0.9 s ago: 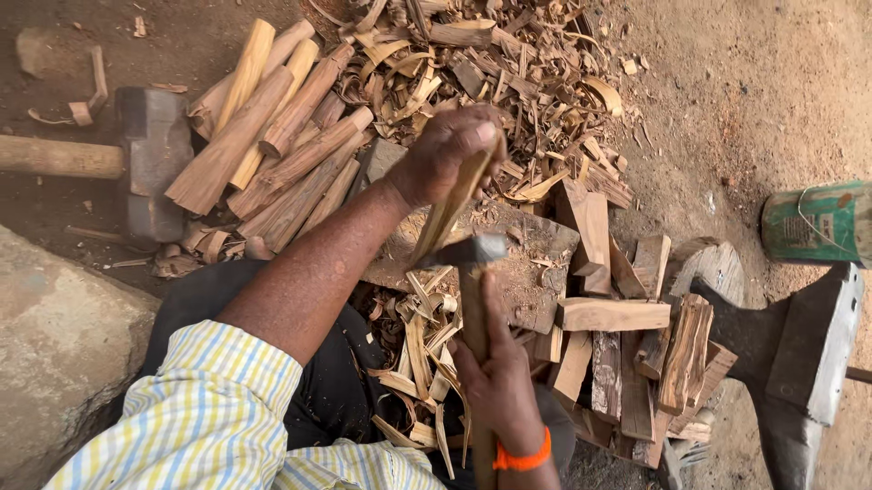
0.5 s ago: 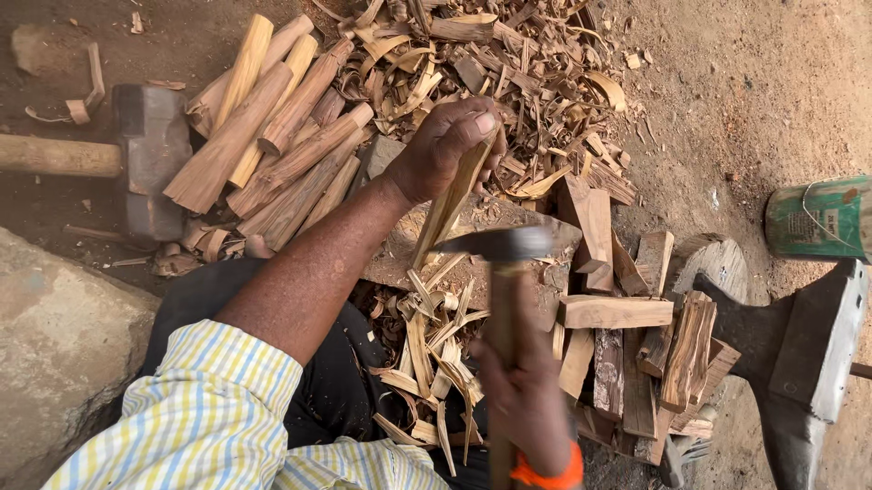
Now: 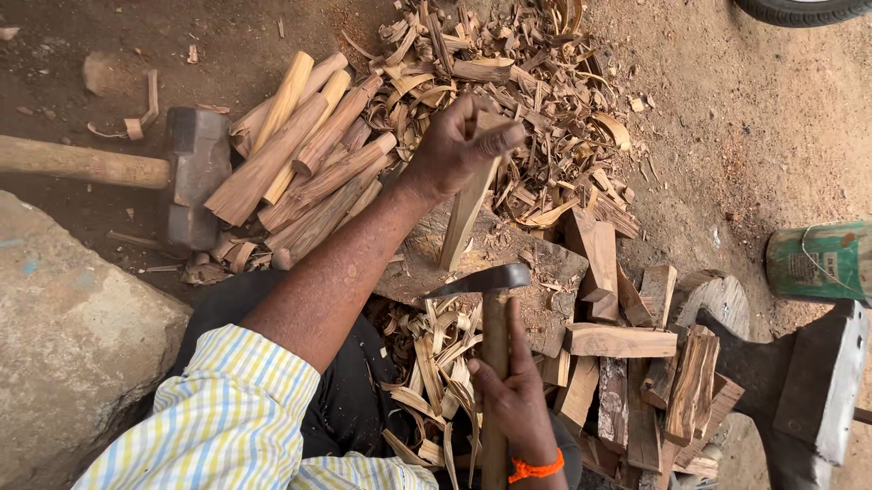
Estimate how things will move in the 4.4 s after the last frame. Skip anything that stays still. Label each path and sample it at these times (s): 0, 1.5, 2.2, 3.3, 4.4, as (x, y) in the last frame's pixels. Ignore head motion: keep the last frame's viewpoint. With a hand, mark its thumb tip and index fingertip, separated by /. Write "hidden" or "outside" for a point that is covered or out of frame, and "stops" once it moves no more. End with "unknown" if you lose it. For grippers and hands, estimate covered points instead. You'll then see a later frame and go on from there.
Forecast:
adze with steel head and wooden handle: (496, 329) (511, 300) (578, 312) (546, 313) (486, 310)
tapered, partly carved wooden stick: (470, 195) (481, 209) (473, 210) (463, 205) (465, 207)
left hand: (509, 134)/(495, 129) (525, 165)/(525, 171) (513, 159)/(517, 166) (491, 143)/(499, 154) (505, 135)/(499, 132)
right hand: (473, 367)/(517, 300) (504, 347)/(545, 275) (534, 352)/(597, 284) (518, 354)/(568, 285) (473, 350)/(505, 283)

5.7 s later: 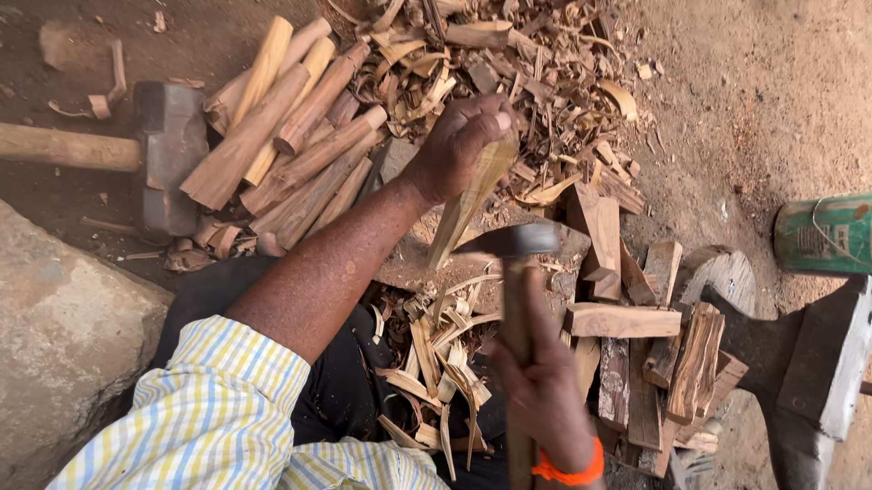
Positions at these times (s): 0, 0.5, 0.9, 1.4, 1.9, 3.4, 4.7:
adze with steel head and wooden handle: (518, 297) (535, 301) (479, 309) (618, 333) (542, 311) (575, 307) (547, 323)
left hand: (499, 119)/(509, 137) (491, 112)/(499, 133) (491, 104)/(502, 127) (508, 139)/(517, 154) (498, 126)/(507, 142) (499, 133)/(511, 154) (484, 118)/(502, 135)
right hand: (496, 350)/(533, 274) (504, 346)/(551, 273) (463, 347)/(493, 278) (558, 371)/(641, 297) (512, 357)/(557, 282) (545, 359)/(632, 286) (512, 367)/(556, 294)

